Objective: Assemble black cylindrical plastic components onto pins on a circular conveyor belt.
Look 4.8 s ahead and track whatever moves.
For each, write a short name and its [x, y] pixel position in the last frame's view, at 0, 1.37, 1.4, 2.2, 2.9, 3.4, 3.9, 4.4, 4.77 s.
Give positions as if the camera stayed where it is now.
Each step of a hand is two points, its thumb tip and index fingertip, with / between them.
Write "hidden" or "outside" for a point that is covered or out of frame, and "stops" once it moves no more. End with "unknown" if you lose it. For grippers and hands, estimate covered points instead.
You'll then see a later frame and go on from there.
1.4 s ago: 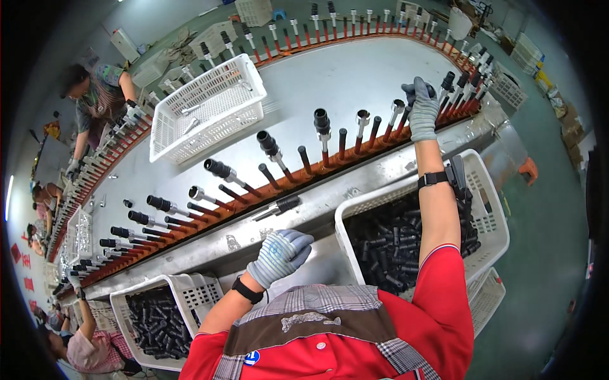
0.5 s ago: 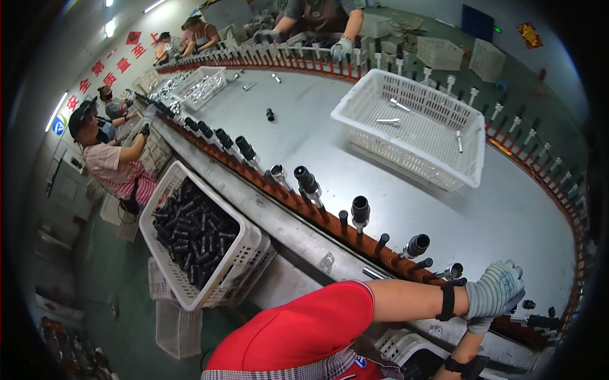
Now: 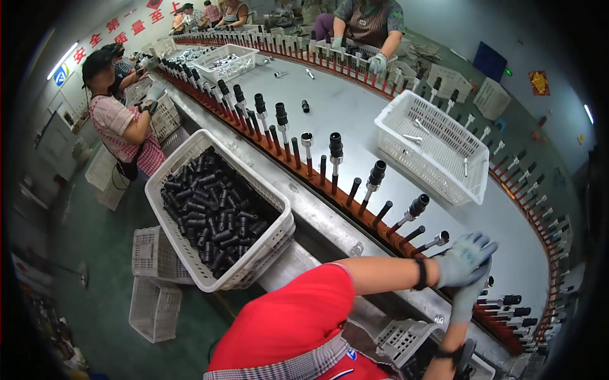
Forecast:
black cylindrical plastic component: hidden [465, 339] [472, 336] [518, 272] [430, 196] [346, 143] stops
black cylindrical plastic component: hidden hidden hidden hidden hidden hidden [469, 350] [468, 308] [494, 263]
left hand: [481, 272]/[485, 260] [436, 324]/[442, 322] [437, 323]/[443, 322] [507, 279]/[515, 274] [466, 234]/[470, 227] [386, 297]/[394, 293] [410, 307]/[417, 303] [450, 311]/[456, 307] [422, 283]/[428, 281]
right hand: [475, 273]/[481, 263] [472, 339]/[474, 326] [478, 337]/[482, 326] [509, 267]/[507, 268] [440, 232]/[454, 226] [421, 345]/[419, 349] [458, 347]/[464, 342] [457, 307]/[458, 304] [505, 254]/[502, 256]

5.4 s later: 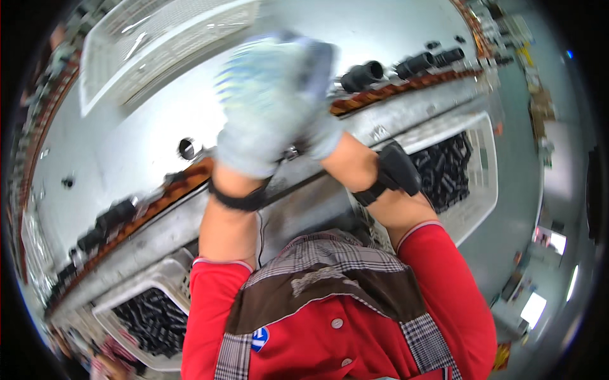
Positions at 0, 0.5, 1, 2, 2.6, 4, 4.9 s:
black cylindrical plastic component: [372, 121] [184, 201] [184, 201] [184, 201] [184, 201] hidden hidden
left hand: [320, 60]/[312, 59] [169, 166]/[144, 124] [402, 212]/[418, 192] [454, 141]/[465, 124] [355, 132]/[350, 125] [448, 262]/[471, 231] [528, 99]/[523, 95]
right hand: [235, 100]/[237, 84] [283, 220]/[284, 190] [446, 167]/[449, 163] [421, 76]/[412, 69] [258, 158]/[263, 134] [455, 246]/[443, 229] [429, 201]/[429, 196]

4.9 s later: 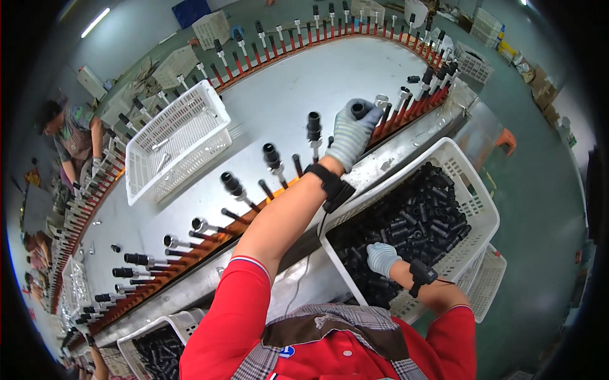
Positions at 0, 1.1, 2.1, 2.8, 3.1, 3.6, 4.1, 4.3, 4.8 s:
black cylindrical plastic component: [358, 110] [287, 121] [194, 219] [135, 270] stops
black cylindrical plastic component: hidden hidden hidden [341, 249] [307, 254] [298, 115] [290, 229] [246, 245] [187, 199]
left hand: [379, 109]/[375, 109] [301, 124]/[301, 130] [211, 191]/[211, 197] [284, 281]/[258, 256] [326, 256]/[327, 242] [300, 99]/[304, 106] [304, 233]/[297, 209] [255, 238]/[256, 228] [195, 189]/[203, 192]
right hand: [368, 257]/[371, 253] [365, 187]/[363, 187] [379, 204]/[380, 205] [344, 235]/[338, 238] [326, 266]/[318, 260] [369, 248]/[353, 249] [307, 233]/[302, 214] [261, 252]/[258, 239] [267, 260]/[260, 252]

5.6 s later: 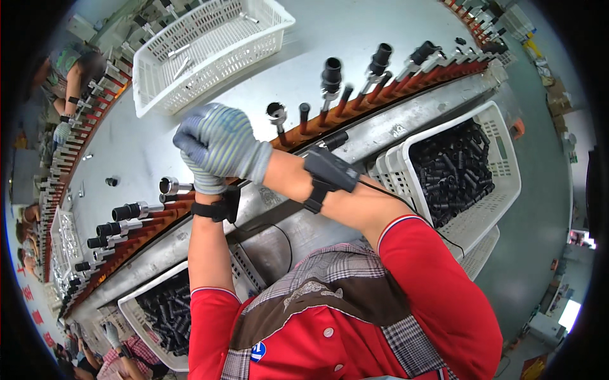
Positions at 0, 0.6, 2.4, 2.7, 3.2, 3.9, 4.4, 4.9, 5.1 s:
black cylindrical plastic component: [214, 125] [163, 172] hidden hidden hidden hidden hidden hidden hidden
black cylindrical plastic component: hidden hidden [221, 88] [174, 154] [171, 185] [391, 341] [391, 341] [391, 341] hidden
black cylindrical plastic component: hidden hidden hidden hidden hidden [456, 171] [509, 187] [526, 79] [509, 51]
left hand: [193, 134]/[203, 120] [192, 177]/[155, 176] [267, 91]/[261, 85] [223, 123]/[210, 113] [175, 160]/[173, 158] [388, 199]/[387, 182] [451, 173]/[447, 168] [482, 69]/[476, 69] [481, 41]/[474, 41]
right hand: [182, 142]/[190, 138] [446, 158]/[446, 156] [243, 106]/[239, 81] [182, 145]/[190, 138] [385, 174]/[377, 157] [435, 178]/[437, 172] [432, 203]/[438, 167] [460, 181]/[459, 165] [479, 184]/[481, 166]

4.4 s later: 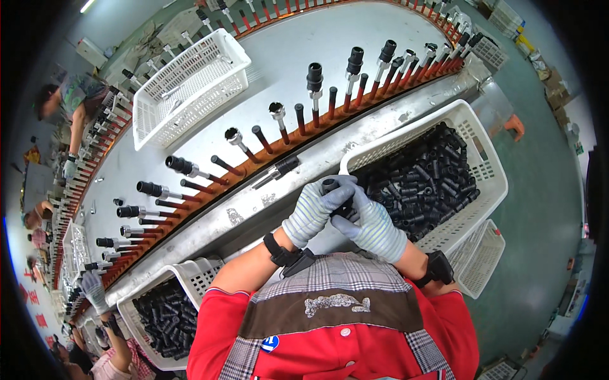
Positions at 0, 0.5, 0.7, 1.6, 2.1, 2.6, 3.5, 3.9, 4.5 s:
black cylindrical plastic component: [334, 191] [384, 53] [402, 31] [363, 34] [242, 122] [175, 167] stops
left hand: [348, 186]/[354, 181] [392, 67]/[388, 69] [402, 35]/[398, 39] [352, 53]/[349, 54] [276, 103]/[272, 100] [258, 148]/[228, 136] [395, 48]/[397, 57] [384, 36]/[385, 45] [316, 60]/[323, 60]
right hand: [338, 218]/[343, 182] [374, 193]/[373, 176] [401, 193]/[401, 173] [331, 49]/[332, 43] [255, 115]/[260, 96] [392, 216]/[395, 210] [396, 191]/[388, 184] [417, 189]/[412, 180] [305, 60]/[309, 55]

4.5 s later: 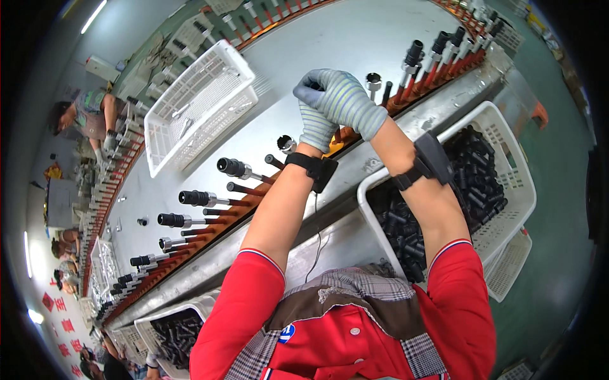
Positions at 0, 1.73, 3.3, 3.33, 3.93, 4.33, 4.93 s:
black cylindrical plastic component: hidden hidden [194, 177] [180, 186] [156, 235] [151, 280] [151, 280]
left hand: [319, 82]/[327, 82] [371, 287]/[387, 253] [249, 144]/[254, 147] [238, 153]/[244, 156] [185, 180]/[191, 184] [183, 233]/[164, 231] [372, 262]/[392, 229]
right hand: [302, 92]/[309, 81] [363, 273]/[364, 276] [219, 179]/[224, 155] [195, 179]/[201, 160] [200, 227]/[193, 206] [417, 240]/[420, 237] [375, 257]/[380, 255]

